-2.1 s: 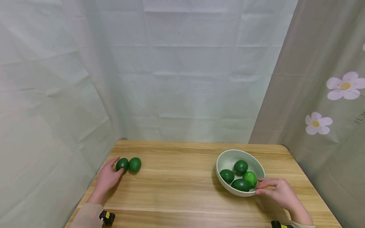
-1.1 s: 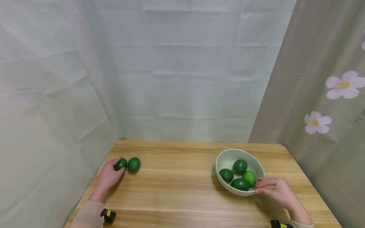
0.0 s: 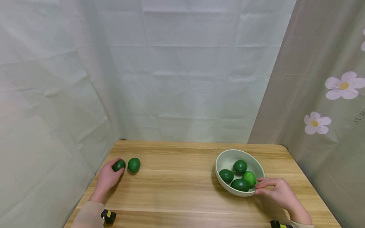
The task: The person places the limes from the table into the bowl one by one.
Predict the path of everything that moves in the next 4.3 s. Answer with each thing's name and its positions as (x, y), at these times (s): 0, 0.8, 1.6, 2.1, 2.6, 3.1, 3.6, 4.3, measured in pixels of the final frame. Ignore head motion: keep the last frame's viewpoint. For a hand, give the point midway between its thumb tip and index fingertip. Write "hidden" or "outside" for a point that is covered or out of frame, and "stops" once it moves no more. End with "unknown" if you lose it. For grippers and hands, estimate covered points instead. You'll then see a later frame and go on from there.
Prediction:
dark green lime: (119, 166) (116, 166) (114, 166) (114, 165) (118, 164) (121, 162) (123, 161) (130, 159)
left hand: (114, 164) (112, 164) (109, 164) (110, 163) (112, 162) (115, 160) (118, 159) (126, 157)

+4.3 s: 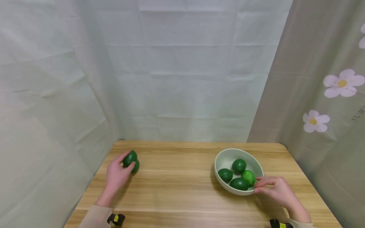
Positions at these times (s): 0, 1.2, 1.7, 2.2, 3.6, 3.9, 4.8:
dark green lime: (129, 159) (144, 156) (151, 156) (159, 155) (179, 155) (183, 155) (191, 156)
left hand: (125, 157) (140, 155) (147, 155) (154, 154) (175, 154) (180, 154) (188, 156)

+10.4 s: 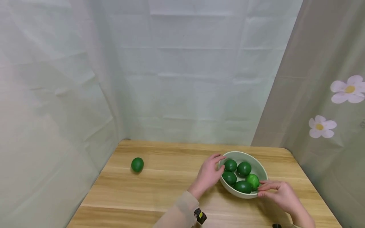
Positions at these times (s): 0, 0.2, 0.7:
left hand: (219, 162) (215, 161) (202, 160)

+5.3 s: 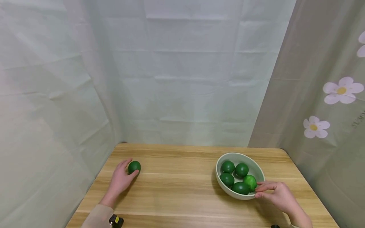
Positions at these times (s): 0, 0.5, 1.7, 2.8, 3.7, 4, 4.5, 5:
dark green lime: (135, 168) (134, 168) (134, 168) (135, 168) (140, 165) (143, 163) (149, 162) (154, 162)
left hand: (127, 165) (128, 166) (129, 165) (129, 166) (134, 163) (138, 162) (144, 161) (149, 160)

